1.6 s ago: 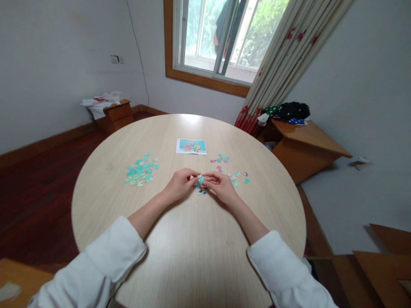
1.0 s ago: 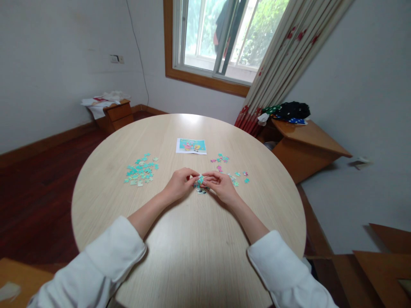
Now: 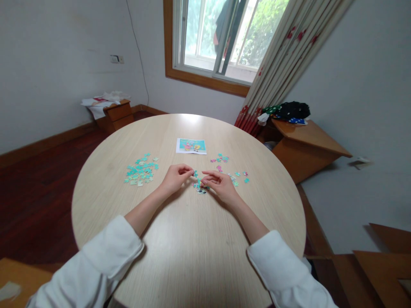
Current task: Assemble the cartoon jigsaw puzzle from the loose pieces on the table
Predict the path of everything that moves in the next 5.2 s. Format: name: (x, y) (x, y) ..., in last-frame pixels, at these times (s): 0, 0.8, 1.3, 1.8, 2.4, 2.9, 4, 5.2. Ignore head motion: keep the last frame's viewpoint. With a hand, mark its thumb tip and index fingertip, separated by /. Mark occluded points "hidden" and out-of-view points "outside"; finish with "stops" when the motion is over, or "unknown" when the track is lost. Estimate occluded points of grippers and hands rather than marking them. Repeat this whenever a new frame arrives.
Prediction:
left hand: (197, 172)/(194, 174) (202, 180)/(200, 181) (197, 172)/(195, 175) (193, 166)/(191, 169) (189, 166)/(189, 166) (188, 165)/(188, 165) (183, 163)/(184, 163) (181, 162)/(183, 162)
right hand: (202, 181)/(201, 174) (201, 181)/(200, 179) (205, 178)/(202, 174) (207, 177)/(206, 173) (216, 171)/(212, 168) (219, 169)/(216, 166) (231, 165)/(229, 162) (227, 168)/(222, 165)

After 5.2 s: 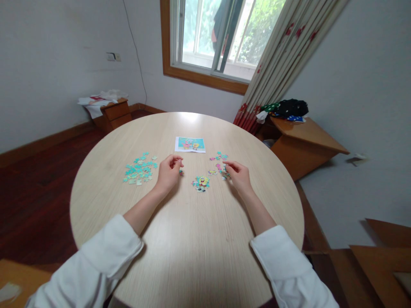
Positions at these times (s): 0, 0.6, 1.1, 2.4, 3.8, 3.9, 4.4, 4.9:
light turquoise puzzle piece: (224, 177) (218, 177) (217, 179) stops
left hand: (181, 161)/(182, 161) (179, 167)/(177, 165) (182, 174)/(182, 171) (183, 174)/(182, 171) (184, 174)/(185, 171) stops
right hand: (226, 166)/(222, 163) (221, 178)/(215, 181) (219, 178)/(214, 179) (216, 179)/(212, 180) stops

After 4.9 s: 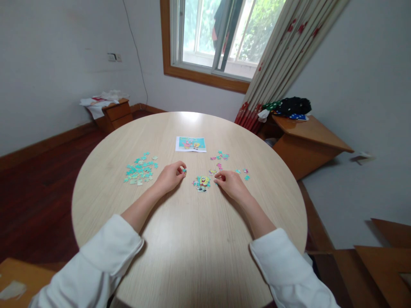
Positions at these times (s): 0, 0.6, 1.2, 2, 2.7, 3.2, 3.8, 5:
teal and pink puzzle piece: (184, 171) (184, 171) (186, 170) (189, 172) (192, 176) (193, 177) stops
left hand: (184, 174)/(186, 171) (184, 173)/(186, 171) (184, 170)/(186, 170) (188, 171)/(189, 171) (193, 177)/(193, 177) (192, 178)/(194, 178) stops
right hand: (216, 180)/(214, 180) (216, 180)/(214, 180) (216, 180)/(213, 181) (205, 185)/(203, 180) stops

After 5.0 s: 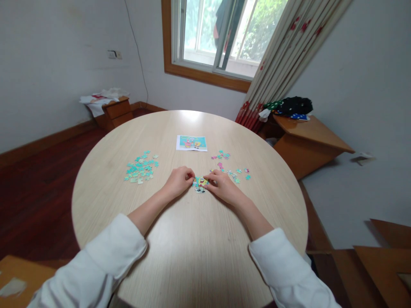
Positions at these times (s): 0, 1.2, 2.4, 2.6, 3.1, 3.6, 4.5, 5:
right hand: (203, 185)/(201, 181) (224, 170)/(220, 170) (241, 172)/(231, 170) (241, 172)/(232, 170) (229, 173)/(230, 171) (229, 173)/(229, 172) (228, 173)/(229, 173) (228, 173)/(226, 171)

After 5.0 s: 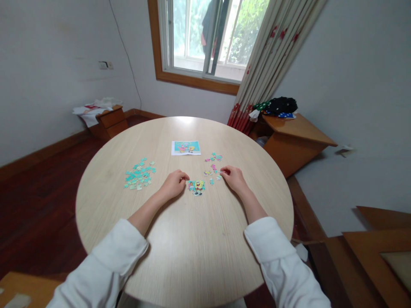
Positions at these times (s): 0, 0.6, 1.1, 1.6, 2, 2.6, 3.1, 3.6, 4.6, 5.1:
pale blue patterned puzzle piece: hidden hidden hidden hidden hidden hidden (220, 174) (220, 173) (215, 169) (197, 175)
right hand: (221, 173)/(219, 172) (221, 175)/(218, 171) (221, 175)/(220, 173) (221, 175)/(218, 173) (220, 176)/(219, 175) (220, 175)/(218, 173) (220, 175)/(219, 174) (220, 175)/(219, 173) (217, 169)/(215, 168) (199, 174)/(196, 176)

